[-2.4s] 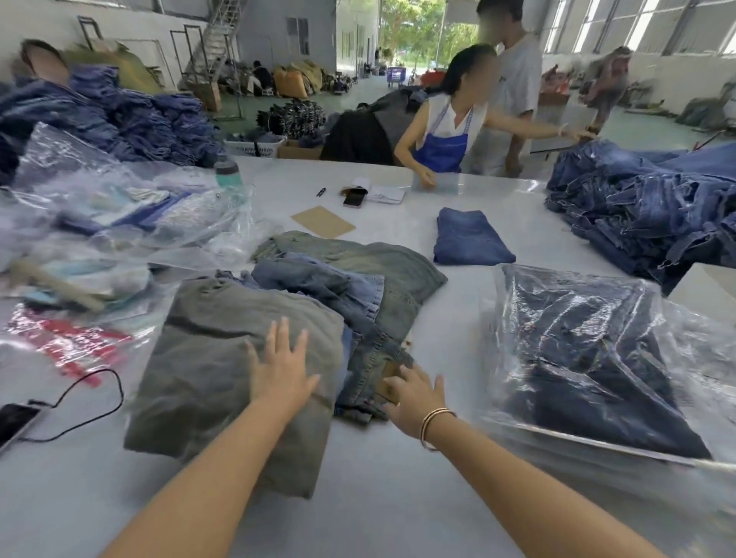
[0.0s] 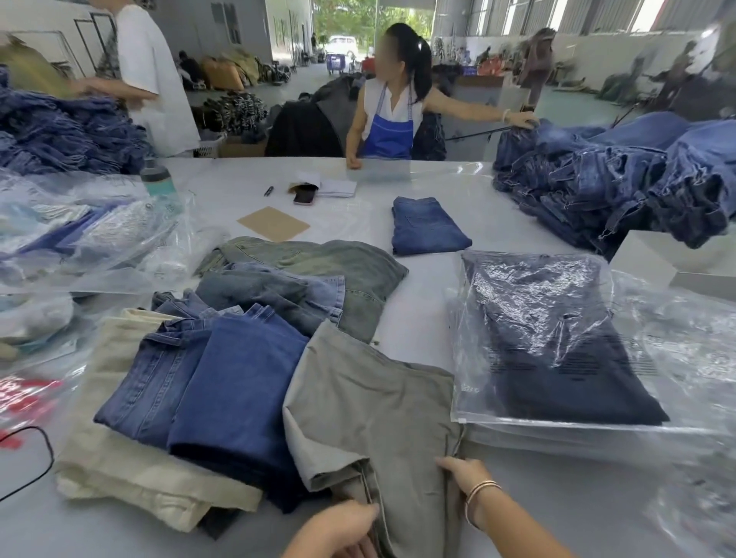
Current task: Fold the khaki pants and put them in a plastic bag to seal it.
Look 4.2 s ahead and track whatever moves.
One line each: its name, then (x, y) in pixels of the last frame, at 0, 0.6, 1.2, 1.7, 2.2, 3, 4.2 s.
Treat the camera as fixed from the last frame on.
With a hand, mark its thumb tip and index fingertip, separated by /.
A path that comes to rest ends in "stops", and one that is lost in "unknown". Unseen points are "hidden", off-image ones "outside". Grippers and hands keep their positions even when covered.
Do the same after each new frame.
khaki pants: (379, 437) (382, 423) (391, 420) (400, 418) (402, 411) (397, 468) (406, 434)
folded blue jeans: (239, 397) (239, 397) (239, 397) (239, 397) (239, 397) (239, 397) (248, 328)
left hand: (374, 487)/(362, 498) (398, 420)/(400, 405) unknown
right hand: (432, 471)/(441, 465) (438, 411)/(419, 390) unknown

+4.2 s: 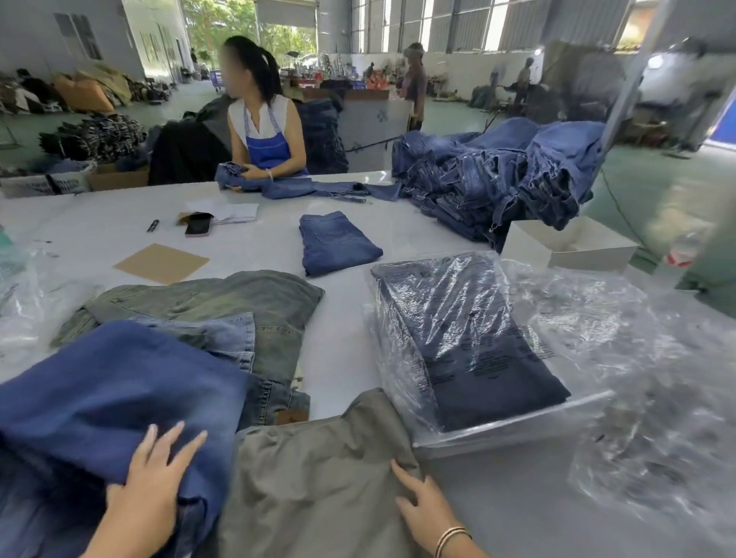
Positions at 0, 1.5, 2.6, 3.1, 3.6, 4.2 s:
khaki pants: (322, 489) (322, 489) (322, 489) (322, 489) (343, 485) (346, 473)
clear plastic bag: (655, 443) (661, 309) (231, 457) (140, 476) (108, 489) (100, 504)
folded blue jeans: (127, 408) (140, 428) stops
left hand: (179, 491)/(195, 417) (387, 416)/(385, 402) (131, 454)/(73, 419) (295, 479)/(286, 476) (242, 464)/(250, 472) (228, 451)/(238, 434)
right hand: (398, 501)/(388, 465) (583, 277)/(568, 287) (362, 492)/(363, 501) (270, 540)/(259, 503) (394, 524)/(413, 495) (365, 434)/(361, 433)

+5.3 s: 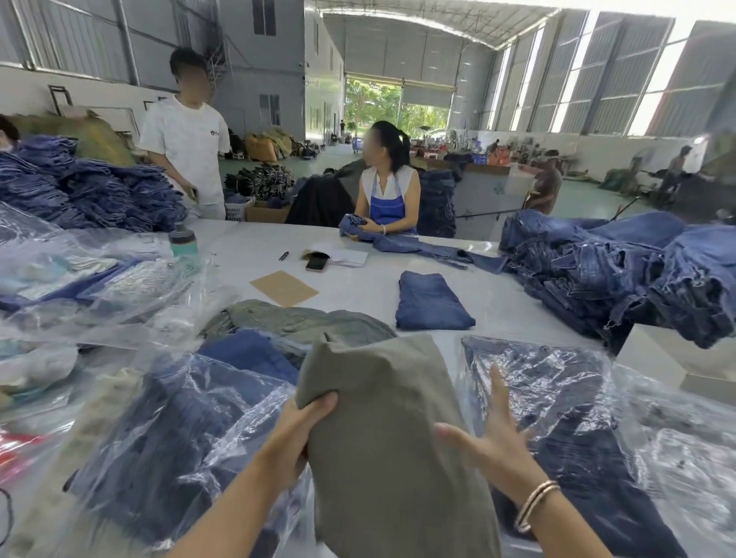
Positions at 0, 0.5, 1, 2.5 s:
khaki pants: (397, 454) (396, 468) (423, 493) (393, 508)
clear plastic bag: (190, 449) (190, 449) (197, 480) (349, 418)
left hand: (342, 397)/(348, 382) (350, 371)/(384, 380) (339, 507)/(306, 486) (415, 500)/(416, 438)
right hand: (426, 425)/(485, 359) (390, 455)/(384, 425) (405, 452)/(418, 430) (393, 491)/(382, 465)

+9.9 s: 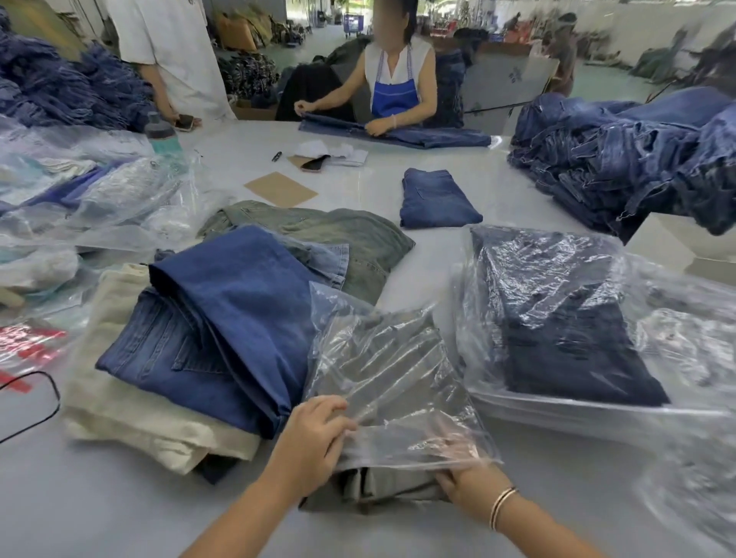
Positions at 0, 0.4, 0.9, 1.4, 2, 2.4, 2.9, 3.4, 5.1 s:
khaki pants: hidden (384, 416) (405, 419) (431, 404) (412, 377) (413, 385) (391, 380) (399, 371) (411, 363)
clear plastic bag: hidden (384, 395) (399, 397) (431, 388) (415, 351) (416, 359) (397, 359) (408, 344) (417, 332)

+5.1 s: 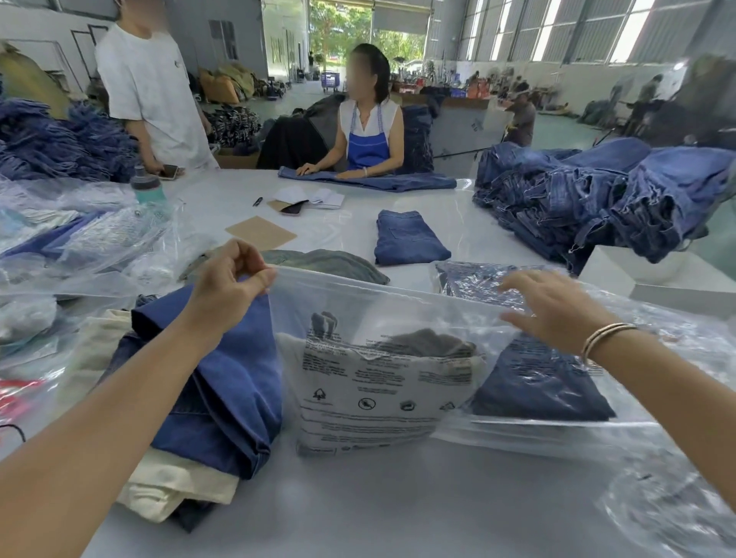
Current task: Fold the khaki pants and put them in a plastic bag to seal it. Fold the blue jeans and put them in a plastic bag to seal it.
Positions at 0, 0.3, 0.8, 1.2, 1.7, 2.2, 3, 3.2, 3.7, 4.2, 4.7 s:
khaki pants: (377, 391) (364, 395) (373, 342) (449, 335) (524, 328) (514, 334) stops
clear plastic bag: (382, 362) (364, 373) (373, 327) (446, 331) (522, 335) (511, 341) stops
left hand: (272, 271)/(261, 265) (290, 293)/(276, 265) unknown
right hand: (492, 318)/(498, 289) (406, 388)/(404, 332) (432, 306)/(438, 311) unknown

